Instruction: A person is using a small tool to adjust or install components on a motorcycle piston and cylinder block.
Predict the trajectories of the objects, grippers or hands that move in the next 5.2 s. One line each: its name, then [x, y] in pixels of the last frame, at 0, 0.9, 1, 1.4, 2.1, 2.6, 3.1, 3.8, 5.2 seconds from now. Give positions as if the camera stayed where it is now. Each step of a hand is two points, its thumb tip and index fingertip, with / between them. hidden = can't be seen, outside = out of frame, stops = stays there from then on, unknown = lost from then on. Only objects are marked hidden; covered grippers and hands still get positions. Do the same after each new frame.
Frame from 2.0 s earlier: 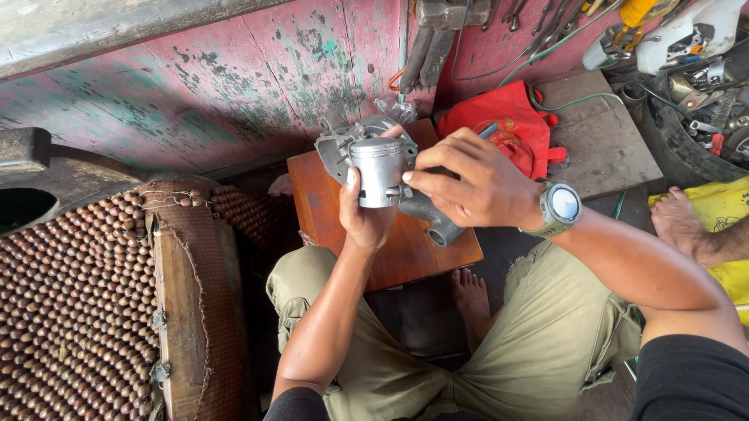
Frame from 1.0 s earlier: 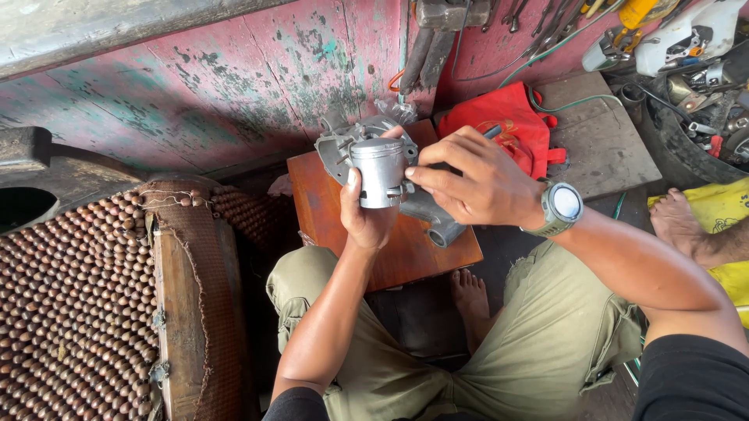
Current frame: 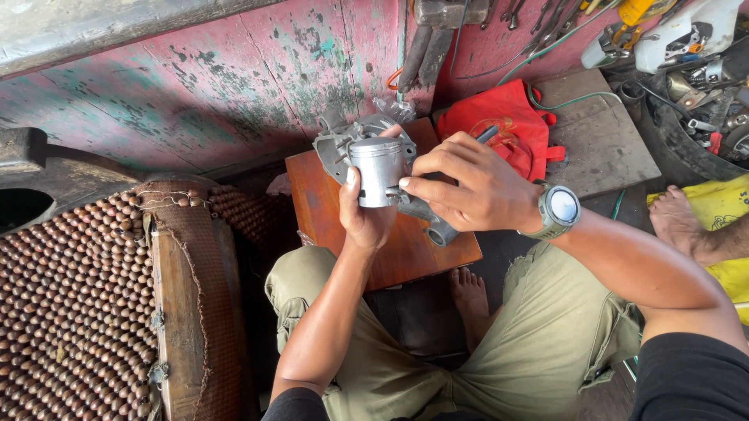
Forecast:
silver motorcycle piston: [377, 172] [424, 177] stops
slim blue-grey metal file: [486, 134] [555, 136] [561, 133] [559, 156] [549, 135] [540, 141] [544, 134] stops
left hand: [350, 173]/[389, 122] [398, 179]/[413, 132] [402, 181]/[416, 133] [406, 183]/[417, 134] stops
right hand: [423, 184]/[402, 189] [475, 178]/[456, 178] [479, 181]/[458, 179] [481, 193]/[457, 189] [479, 179]/[456, 181] [476, 181]/[454, 182] [479, 175]/[459, 176] stops

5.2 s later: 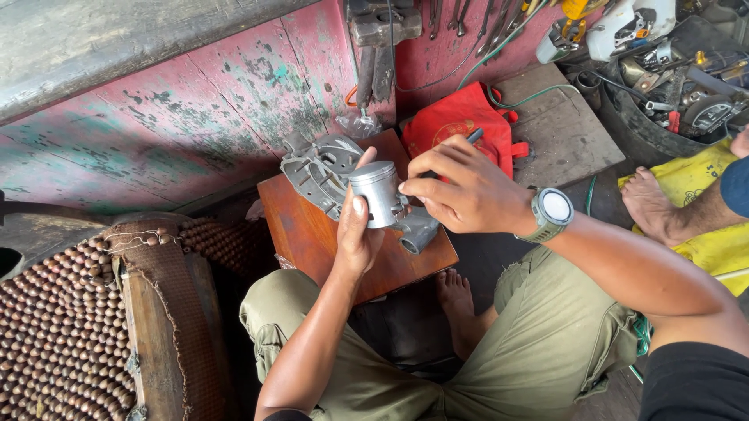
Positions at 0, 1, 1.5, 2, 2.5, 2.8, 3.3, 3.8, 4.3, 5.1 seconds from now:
silver motorcycle piston: [378, 194] [390, 200] [389, 191] [392, 196] [405, 196] [409, 184] [404, 182] [399, 197] [413, 193] [393, 217]
slim blue-grey metal file: [473, 137] [468, 151] [478, 148] [479, 148] [476, 140] [478, 141] [430, 159] [421, 173] [432, 161] [464, 150]
left hand: [356, 202]/[367, 151] [366, 203]/[404, 175] [366, 190]/[390, 156] [366, 198]/[392, 166] [374, 199]/[397, 183] [341, 278]/[400, 266] [361, 208]/[376, 199] [378, 201]/[395, 180] [372, 220]/[360, 192] [368, 210]/[389, 176]
right hand: [422, 187]/[403, 192] [410, 233]/[391, 168] [414, 226]/[399, 152] [407, 229]/[384, 158] [412, 218]/[391, 160] [412, 200]/[399, 149] [413, 194]/[397, 143] [413, 209]/[387, 161] [426, 191]/[399, 155] [397, 222]/[374, 180]

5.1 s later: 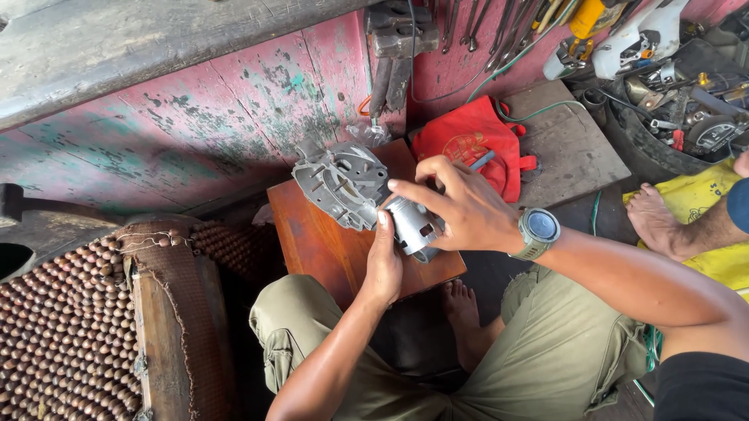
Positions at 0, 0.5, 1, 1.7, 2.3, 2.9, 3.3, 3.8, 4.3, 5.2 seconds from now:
left hand: [386, 216]/[406, 184] [380, 217]/[401, 182] [371, 220]/[398, 187] [378, 220]/[395, 185] [384, 220]/[393, 184] [406, 227]/[388, 175] [401, 223]/[383, 174] [401, 221]/[382, 175] [406, 220]/[385, 179] [411, 223]/[386, 182]
right hand: [412, 229]/[392, 187] [408, 240]/[391, 183] [418, 252]/[390, 189] [413, 261]/[386, 192] [409, 252]/[382, 186] [412, 241]/[387, 179] [410, 247]/[388, 178] [412, 269]/[384, 183] [416, 244]/[387, 179] [418, 216]/[392, 184]

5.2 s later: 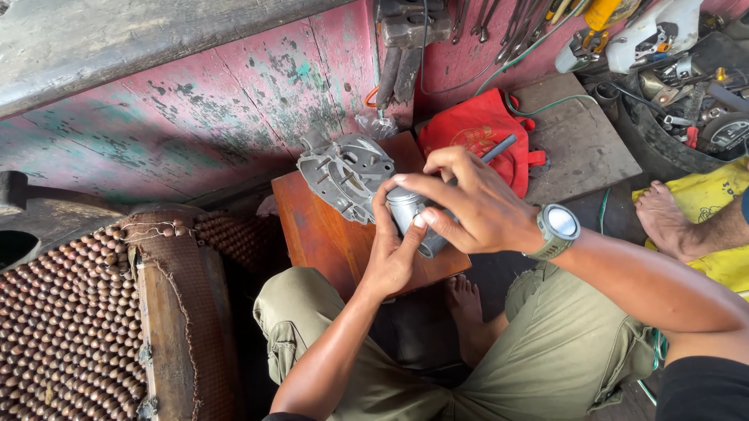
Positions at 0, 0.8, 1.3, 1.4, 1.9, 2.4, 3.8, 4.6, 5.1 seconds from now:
left hand: [420, 219]/[394, 176] [409, 217]/[385, 178] [411, 217]/[386, 180] [415, 218]/[389, 180] [407, 216]/[382, 180] [404, 217]/[378, 180] [415, 221]/[389, 181] [409, 221]/[387, 181] [412, 224]/[393, 182]
right hand: [427, 212]/[402, 178] [428, 202]/[422, 195] [430, 197]/[420, 196] [427, 206]/[415, 208] [428, 199]/[416, 199] [432, 192]/[419, 193] [430, 198]/[420, 202] [433, 194]/[420, 200] [432, 202]/[413, 209]

